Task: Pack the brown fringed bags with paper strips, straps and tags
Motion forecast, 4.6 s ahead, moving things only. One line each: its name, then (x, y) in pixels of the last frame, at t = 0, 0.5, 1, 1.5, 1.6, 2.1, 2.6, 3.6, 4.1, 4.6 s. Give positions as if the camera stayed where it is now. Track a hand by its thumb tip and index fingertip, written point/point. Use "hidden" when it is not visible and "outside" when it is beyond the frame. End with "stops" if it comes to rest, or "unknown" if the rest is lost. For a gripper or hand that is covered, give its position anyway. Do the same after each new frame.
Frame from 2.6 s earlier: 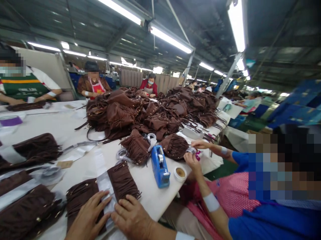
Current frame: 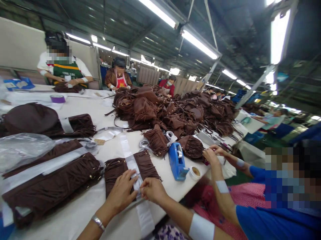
left hand: (134, 189)/(139, 177) (133, 189)/(138, 178) (133, 186)/(137, 178) (135, 185)/(137, 178) (136, 185)/(137, 179) (137, 185)/(138, 178) (136, 188)/(139, 178) (140, 192)/(140, 174) (139, 180)/(130, 167) (113, 191)/(103, 184)

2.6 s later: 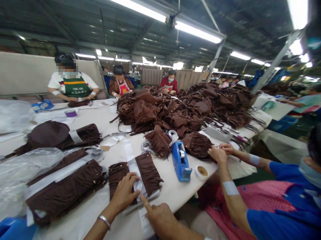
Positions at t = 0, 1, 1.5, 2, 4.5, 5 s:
brown fringed bag with white paper band: (134, 177) (134, 177) (135, 176) (137, 176) (120, 187) (104, 185)
left hand: (136, 191)/(139, 182) (140, 195)/(139, 178) (141, 183)/(130, 171) (116, 195)/(107, 188) (52, 215)/(72, 198) (25, 217)/(54, 199)
right hand: (148, 215)/(142, 197) (142, 183)/(137, 171) (140, 168)/(140, 156) (149, 168)/(151, 158) (118, 167)/(122, 164) (104, 165)/(109, 167)

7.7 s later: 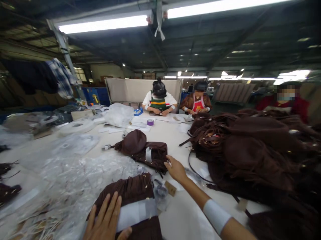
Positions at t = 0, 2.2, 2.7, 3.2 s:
brown fringed bag with white paper band: (129, 210) (128, 195) stops
brown fringed bag with wrapped straps: (154, 155) (158, 147) (169, 135) (215, 154)
right hand: (166, 165)/(166, 158) (160, 133)/(161, 134) (180, 116)/(178, 116) outside/(293, 110)

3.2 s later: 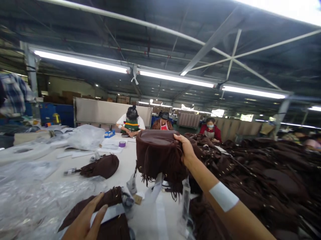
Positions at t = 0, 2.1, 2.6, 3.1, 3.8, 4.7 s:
brown fringed bag with wrapped straps: (160, 157) hidden hidden hidden hidden outside

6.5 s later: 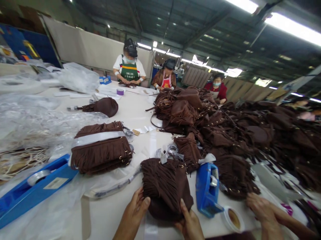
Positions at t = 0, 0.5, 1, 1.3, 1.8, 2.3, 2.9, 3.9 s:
brown fringed bag with wrapped straps: (166, 188) (162, 191) (161, 190) (161, 191) (160, 190) (159, 190) (157, 189) (156, 190)
left hand: (147, 198)/(145, 187) (152, 196)/(147, 187) (149, 195)/(146, 182) (127, 177)/(127, 172) (153, 210)/(149, 196) (147, 198)/(147, 194) (152, 207)/(152, 197) (144, 196)/(148, 192)
right hand: (181, 201)/(178, 199) (181, 215)/(189, 228) (166, 195)/(159, 190) (161, 191)/(158, 186) (159, 187)/(160, 185) (164, 196)/(159, 183) (167, 194)/(162, 191) (165, 215)/(152, 204)

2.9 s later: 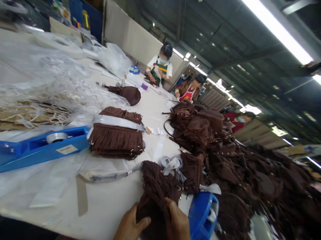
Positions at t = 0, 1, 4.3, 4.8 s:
brown fringed bag with wrapped straps: (158, 199) (157, 199) (148, 177) (148, 175)
left hand: (149, 216)/(149, 204) (143, 200)/(146, 197) (130, 188)/(136, 177) (123, 195)/(134, 179)
right hand: (168, 209)/(164, 203) (159, 231)/(149, 212) (145, 151)/(148, 158) (147, 150)/(150, 157)

